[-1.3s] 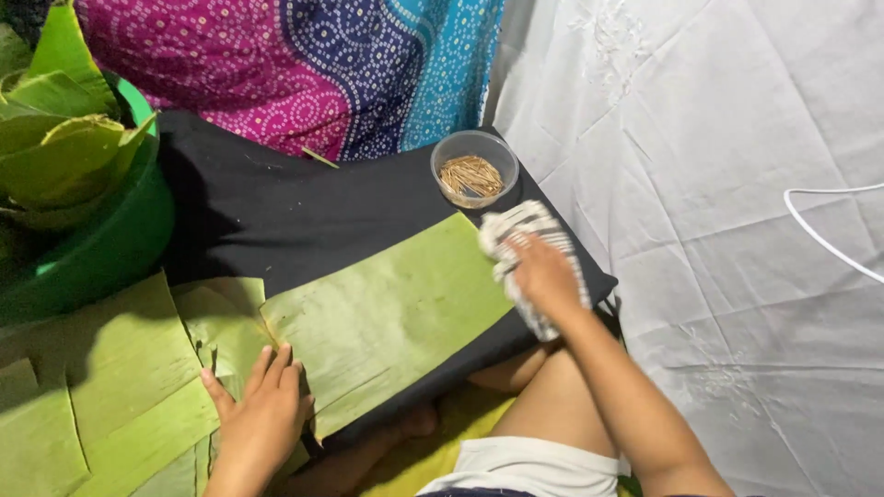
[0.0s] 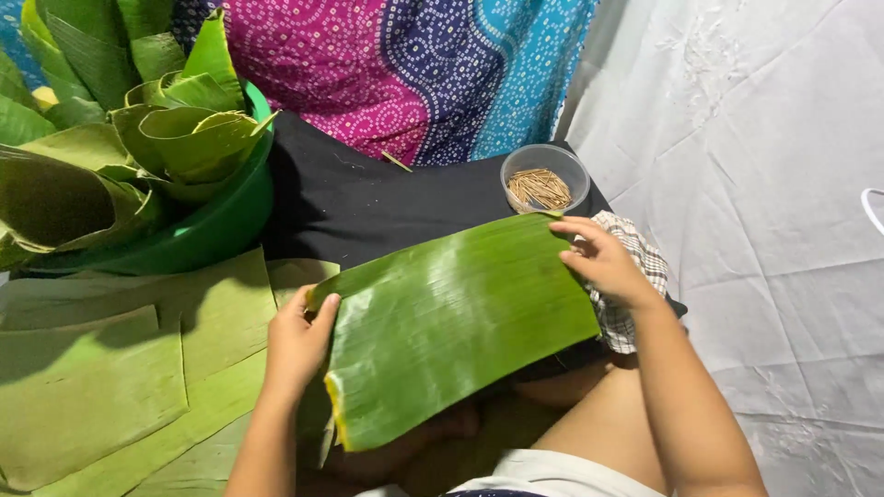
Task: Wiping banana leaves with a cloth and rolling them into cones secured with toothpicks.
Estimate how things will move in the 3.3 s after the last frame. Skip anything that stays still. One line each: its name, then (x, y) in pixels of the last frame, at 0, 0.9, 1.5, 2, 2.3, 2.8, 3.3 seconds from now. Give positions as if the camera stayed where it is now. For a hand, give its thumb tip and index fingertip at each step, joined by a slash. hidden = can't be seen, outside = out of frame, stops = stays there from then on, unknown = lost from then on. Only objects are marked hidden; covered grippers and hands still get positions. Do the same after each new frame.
rectangular green banana leaf: (449, 320) (458, 294) (424, 330) (470, 287) (440, 316) (444, 305) (445, 303)
white checkered cloth: (631, 273) (402, 324) (526, 271) (455, 322) (599, 260) (603, 267) (603, 267)
left hand: (334, 301)/(332, 291) (354, 382)/(341, 337) (378, 383)/(347, 335) (384, 384)/(354, 335) (381, 381)/(349, 335) (467, 382)/(464, 344) (423, 390)/(433, 364)
right hand: (559, 259)/(550, 227) (382, 352)/(372, 316) (494, 260)/(491, 234) (426, 339)/(403, 307) (582, 255)/(560, 241) (570, 333)/(563, 326) (551, 340)/(555, 330)

